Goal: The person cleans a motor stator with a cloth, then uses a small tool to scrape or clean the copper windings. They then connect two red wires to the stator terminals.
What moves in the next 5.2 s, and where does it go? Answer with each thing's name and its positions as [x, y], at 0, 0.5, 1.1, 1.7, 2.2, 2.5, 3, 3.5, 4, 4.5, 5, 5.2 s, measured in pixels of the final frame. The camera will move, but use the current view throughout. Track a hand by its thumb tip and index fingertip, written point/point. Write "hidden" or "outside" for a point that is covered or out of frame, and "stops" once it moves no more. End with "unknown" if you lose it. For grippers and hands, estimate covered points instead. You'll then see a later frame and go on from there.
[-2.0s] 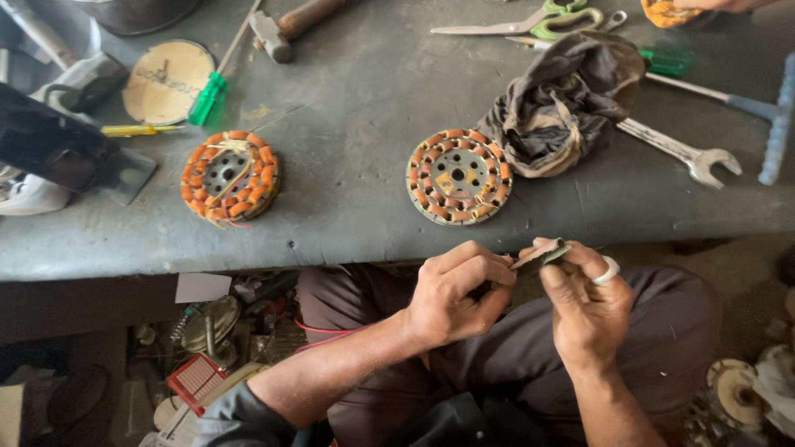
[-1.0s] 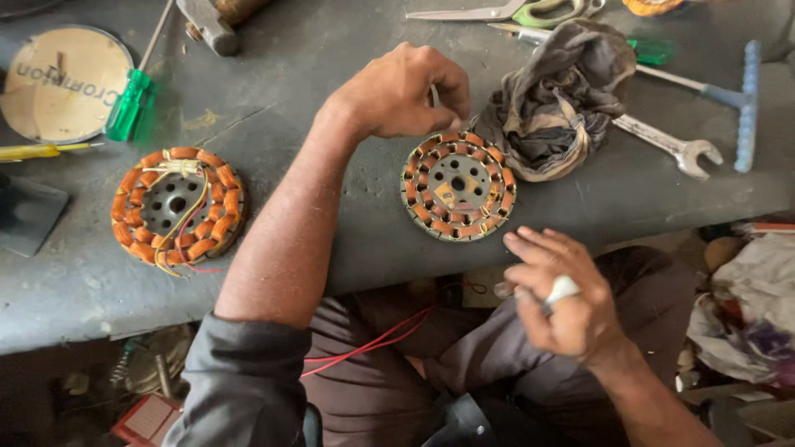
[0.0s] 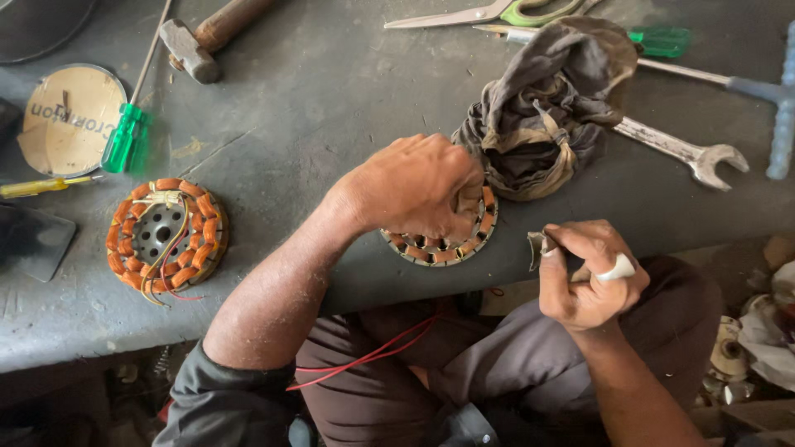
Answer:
motor stator with copper windings and yellow label: [439, 220] [436, 219] [438, 218] [437, 216] [432, 212] [432, 212] [427, 211] [427, 199] [425, 207] [408, 220] stops
small folded piece of sandpaper: [537, 248] [537, 251] [538, 251] [533, 251] [534, 252] [534, 247] [530, 241] [517, 252] [480, 253] [492, 264] [467, 258] [492, 274]
left hand: [464, 221]/[459, 205] [471, 203]/[459, 188] [472, 218]/[461, 201] [452, 221]/[455, 206] [461, 154]/[462, 144] [452, 159]/[481, 143] [460, 210]/[471, 211] [451, 155]/[416, 139] [454, 167]/[414, 133] [453, 171]/[401, 140] stops
right hand: [556, 238]/[561, 229] [553, 244]/[558, 230] [556, 240]/[559, 231] [553, 243]/[554, 230] [554, 244]/[554, 232] [554, 239]/[555, 229] [548, 233]/[548, 222] [525, 246]/[528, 230] [484, 254]/[491, 239] [488, 264]/[501, 242] [470, 254]/[488, 236] [487, 265]/[501, 249]

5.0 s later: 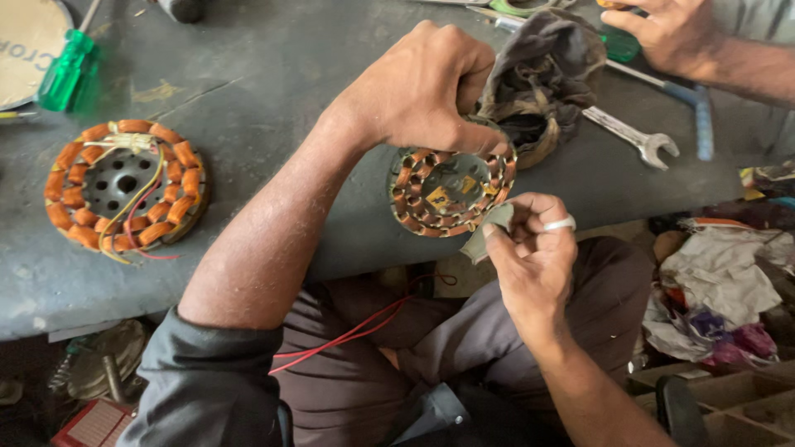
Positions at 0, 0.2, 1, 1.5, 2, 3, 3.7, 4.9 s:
small folded piece of sandpaper: [488, 231] [514, 246] [490, 239] [487, 248] [489, 253] [472, 242] [510, 252] [542, 213]
right hand: [491, 228]/[510, 209] [509, 237]/[524, 220] [492, 235]/[505, 224] [496, 241]/[509, 234] [498, 243]/[516, 240] [470, 238]/[481, 243] [520, 260]/[521, 258] [515, 236]/[538, 223]

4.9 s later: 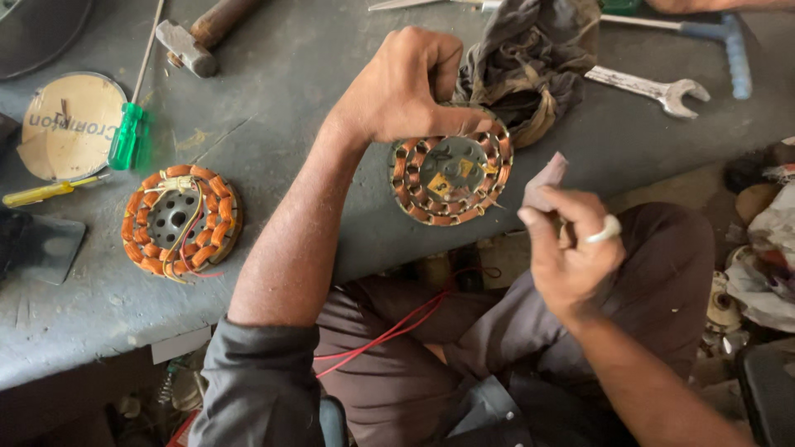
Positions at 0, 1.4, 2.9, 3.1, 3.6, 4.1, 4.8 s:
small folded piece of sandpaper: [544, 183] [550, 204] [514, 238] [490, 213] [476, 216] [527, 138] [545, 117]
dirty grey cloth rag: [528, 62] [528, 62] [528, 62] [528, 62] [528, 62] [526, 40] [523, 45]
left hand: [480, 122]/[423, 98] [479, 129]/[424, 97] [477, 129]/[424, 96] [478, 127]/[423, 97] [475, 126]/[420, 96] [469, 112]/[416, 89] [440, 108]/[409, 98]
right hand: [520, 209]/[540, 193] [562, 243]/[553, 212] [511, 228]/[524, 210] [494, 213]/[508, 194] [496, 209]/[493, 207] [549, 122]/[545, 120] [494, 232]/[493, 211]

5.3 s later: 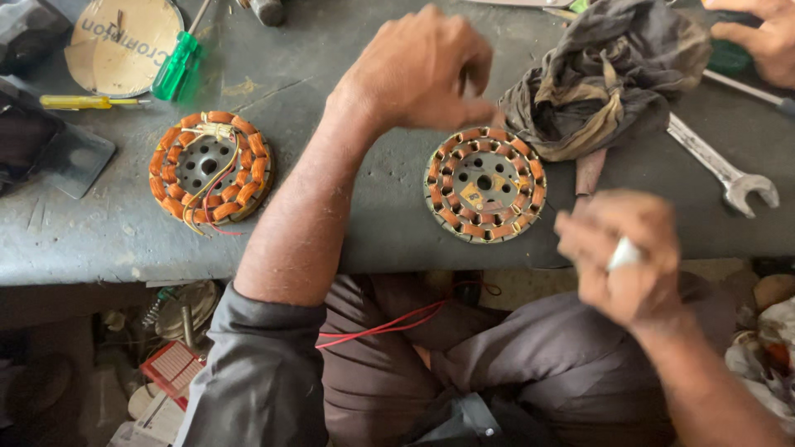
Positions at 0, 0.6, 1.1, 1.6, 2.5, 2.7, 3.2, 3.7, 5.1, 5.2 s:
pair of red wires: [381, 329] [381, 329] [381, 329] [367, 310] [377, 402] [441, 400] [534, 359] [511, 366] [518, 318] [523, 320]
left hand: [495, 115]/[475, 89] [499, 276]/[529, 148] [355, 356]/[342, 332] [283, 321]/[298, 315] outside outside outside/[492, 422] [433, 327]/[426, 278] [404, 275]/[406, 259] [406, 268]/[402, 253]
right hand: [558, 236]/[555, 225] [604, 185]/[612, 171] unknown

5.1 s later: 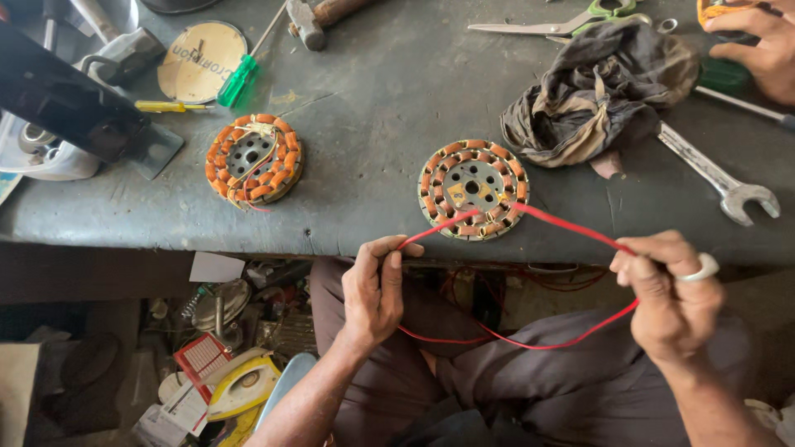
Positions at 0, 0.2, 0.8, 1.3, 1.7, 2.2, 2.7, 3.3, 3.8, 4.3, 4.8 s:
left hand: [395, 251]/[399, 238] [398, 246]/[395, 232] [410, 256]/[407, 241] [410, 260]/[409, 242] [410, 261]/[408, 241] [410, 260]/[408, 241] [410, 262]/[407, 243] [407, 257]/[406, 239] [414, 263]/[412, 244] [407, 264]/[408, 247] [395, 254]/[394, 244]
right hand: [632, 258]/[624, 245] [639, 243]/[637, 226] [605, 241]/[604, 226] [599, 237]/[597, 223] [598, 236]/[595, 224] [591, 232]/[591, 219] [594, 235]/[592, 222] [594, 235]/[593, 222] [594, 237]/[590, 225] [601, 243]/[597, 238] [597, 258]/[596, 247]

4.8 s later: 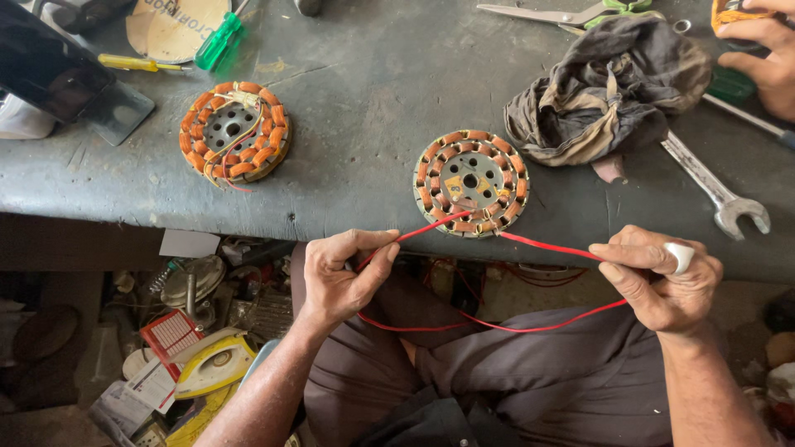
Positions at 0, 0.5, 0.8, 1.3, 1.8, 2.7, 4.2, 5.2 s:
pair of red wires: [499, 310] [500, 312] [502, 313] [473, 330] [405, 332] [378, 244] [394, 122] [397, 120]
left hand: [392, 246]/[391, 236] [393, 247]/[393, 237] [394, 248]/[393, 236] [424, 317]/[438, 294] [392, 327]/[409, 322] [359, 232]/[374, 223] [399, 133]/[402, 134] [402, 132]/[403, 134]
right hand: [601, 258]/[602, 247] [602, 257]/[600, 244] [603, 256]/[600, 247] [528, 331]/[545, 321] outside [745, 111]/[748, 79] [492, 210]/[493, 203] [492, 213]/[495, 208]

